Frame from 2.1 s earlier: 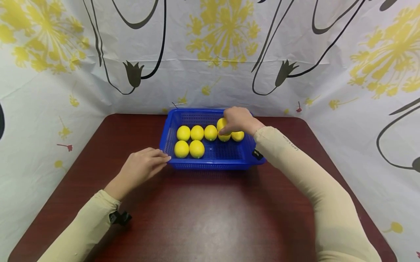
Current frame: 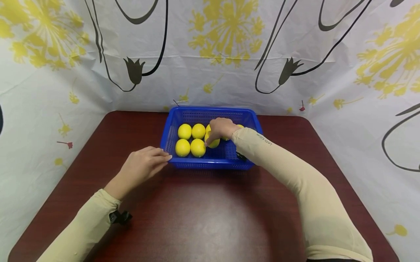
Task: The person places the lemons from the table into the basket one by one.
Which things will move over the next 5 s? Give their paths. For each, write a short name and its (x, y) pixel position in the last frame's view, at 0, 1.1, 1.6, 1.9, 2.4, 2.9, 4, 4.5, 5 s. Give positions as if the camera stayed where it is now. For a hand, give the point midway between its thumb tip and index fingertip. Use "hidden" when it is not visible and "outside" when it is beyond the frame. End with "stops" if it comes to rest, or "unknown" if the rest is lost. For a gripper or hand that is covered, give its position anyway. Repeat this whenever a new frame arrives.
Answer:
right hand: (213, 140) (213, 144) (213, 146) (213, 146) (213, 145) (213, 145) (217, 134) (224, 127) (229, 124)

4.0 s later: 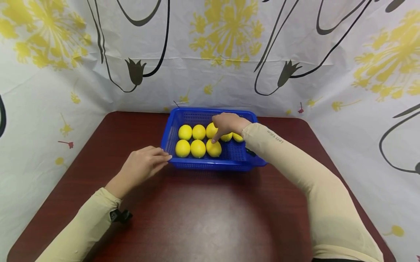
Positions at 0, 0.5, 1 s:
right hand: (217, 134) (224, 128) (229, 124)

